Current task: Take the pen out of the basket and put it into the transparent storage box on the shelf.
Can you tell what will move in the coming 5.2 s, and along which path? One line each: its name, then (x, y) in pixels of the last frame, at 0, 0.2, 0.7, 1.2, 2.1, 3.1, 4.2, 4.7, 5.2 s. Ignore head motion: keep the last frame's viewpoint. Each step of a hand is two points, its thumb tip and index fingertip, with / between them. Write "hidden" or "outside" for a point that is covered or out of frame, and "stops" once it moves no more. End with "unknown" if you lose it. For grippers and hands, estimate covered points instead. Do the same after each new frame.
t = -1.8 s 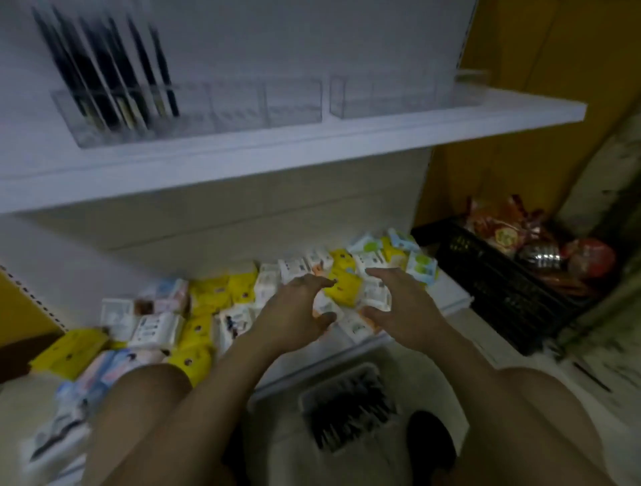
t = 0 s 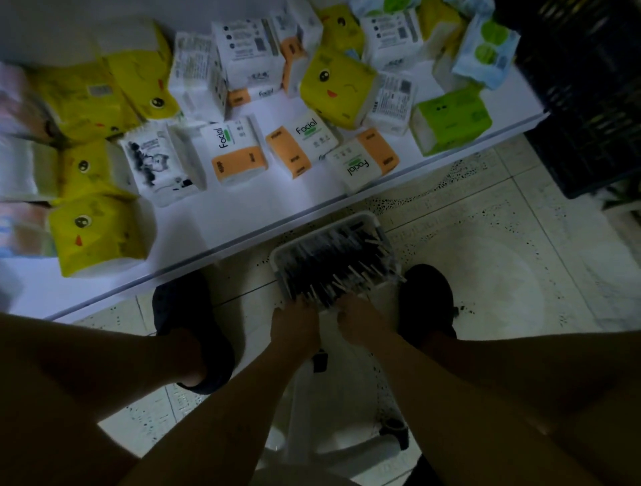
left hand: (307, 332)/(307, 303) (303, 318)/(306, 306) (314, 318)/(313, 322) (299, 312)/(306, 317) unknown
right hand: (343, 313)/(338, 306) (341, 315)/(336, 314) (351, 305)/(350, 311) (365, 316)/(358, 333) unknown

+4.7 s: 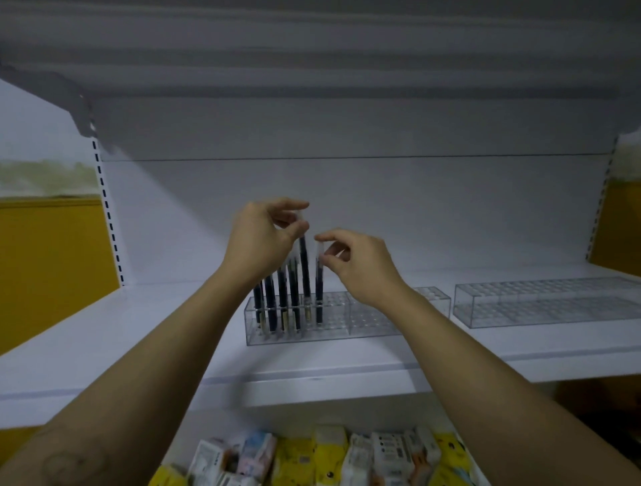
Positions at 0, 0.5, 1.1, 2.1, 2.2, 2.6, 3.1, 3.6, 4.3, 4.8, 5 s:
black pen with clear cap: (304, 258) (305, 279) hidden hidden hidden hidden hidden hidden hidden hidden hidden
left hand: (307, 218)/(309, 202) (318, 245)/(311, 234) (347, 314)/(349, 273) outside outside outside outside outside outside outside outside
right hand: (322, 252)/(313, 235) (320, 261)/(315, 229) (358, 308)/(363, 255) outside outside outside outside outside outside outside outside

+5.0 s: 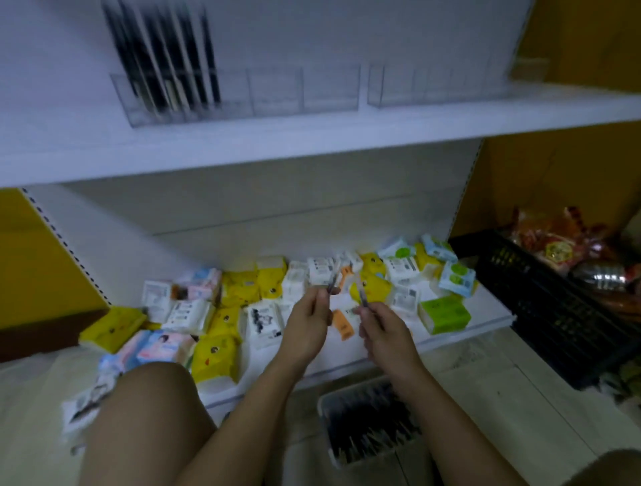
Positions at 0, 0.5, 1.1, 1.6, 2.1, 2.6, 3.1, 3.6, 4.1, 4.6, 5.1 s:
black pen with clear cap: (330, 287) (284, 133) outside outside (177, 32) (187, 41) hidden hidden hidden hidden hidden
black pen with clear cap: (363, 298) (317, 140) outside outside (211, 55) stops
left hand: (326, 287)/(340, 292) (277, 131)/(301, 138) outside outside outside (196, 18)/outside (188, 12)/outside (285, 59)/outside (398, 284)/(399, 233) (379, 388)/(372, 357) (366, 445)/(359, 436)
right hand: (363, 308)/(353, 316) (318, 142)/(297, 146) outside outside (195, 11)/outside (193, 13)/outside (177, 18)/outside (292, 53)/outside (400, 281)/(420, 225) (391, 391)/(395, 375) (399, 444)/(398, 450)

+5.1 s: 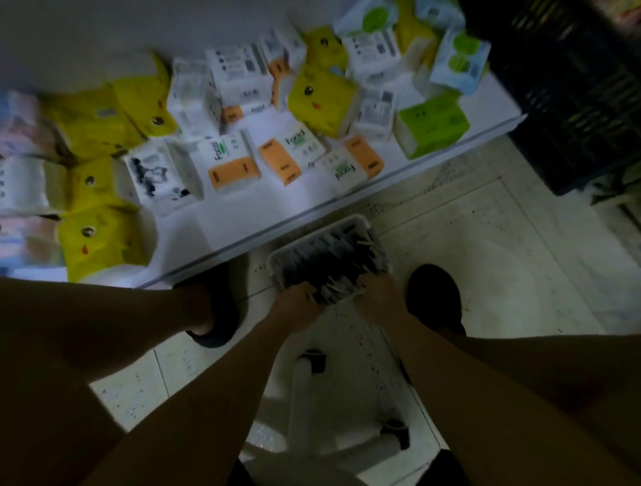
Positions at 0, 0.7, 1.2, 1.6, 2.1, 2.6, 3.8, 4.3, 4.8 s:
black pen with clear cap: hidden hidden hidden (324, 268) (320, 227) (183, 37) hidden hidden hidden
black pen with clear cap: hidden hidden hidden (380, 257) (360, 233) (283, 57) hidden hidden hidden
left hand: (323, 303)/(314, 290) (320, 299)/(316, 287) (328, 300)/(317, 285) (310, 294)/(316, 295) (301, 255)/(316, 243) (144, 69)/(174, 55) unknown
right hand: (361, 292)/(360, 297) (347, 295)/(347, 287) (367, 269)/(372, 266) (388, 258)/(388, 274) (367, 261)/(351, 263) (312, 111)/(261, 141) unknown

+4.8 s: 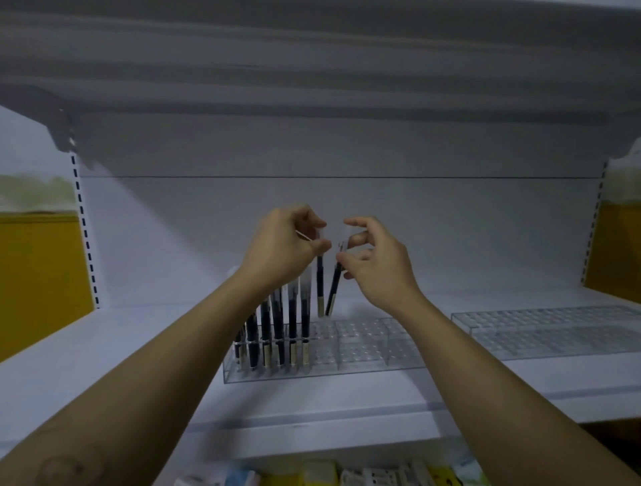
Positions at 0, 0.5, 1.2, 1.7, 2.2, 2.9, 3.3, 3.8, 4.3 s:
black pen with clear cap: (319, 276) (313, 285) (318, 305) stops
black pen with clear cap: (337, 276) (338, 282) (329, 308) stops
left hand: (330, 239)/(325, 227) (324, 246)/(319, 235) (328, 272)/(321, 256) (365, 312)/(367, 256) outside/(505, 466) outside outside outside outside
right hand: (339, 251)/(343, 220) (341, 258)/(344, 227) (327, 294)/(324, 250) (356, 314)/(370, 249) outside/(507, 431) outside outside outside outside

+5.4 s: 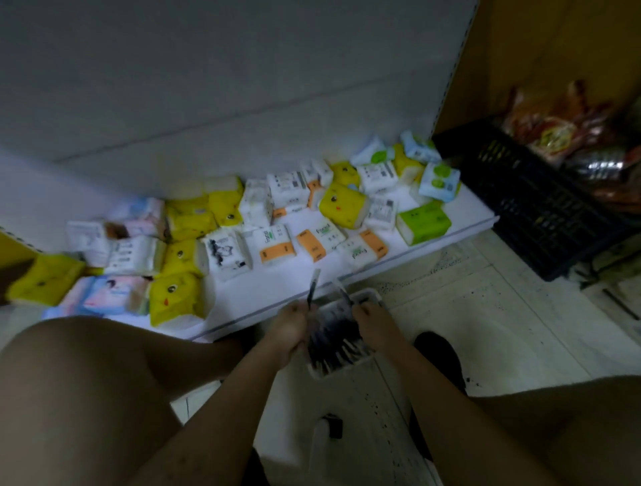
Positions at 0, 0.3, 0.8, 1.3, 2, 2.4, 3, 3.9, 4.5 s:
black pen with clear cap: (311, 293) (288, 226) outside hidden hidden hidden hidden hidden hidden
black pen with clear cap: (348, 299) (332, 239) outside outside outside outside outside hidden hidden
left hand: (305, 305)/(319, 314) (285, 237)/(297, 239) outside unknown
right hand: (358, 312)/(352, 317) (338, 251)/(322, 256) outside unknown

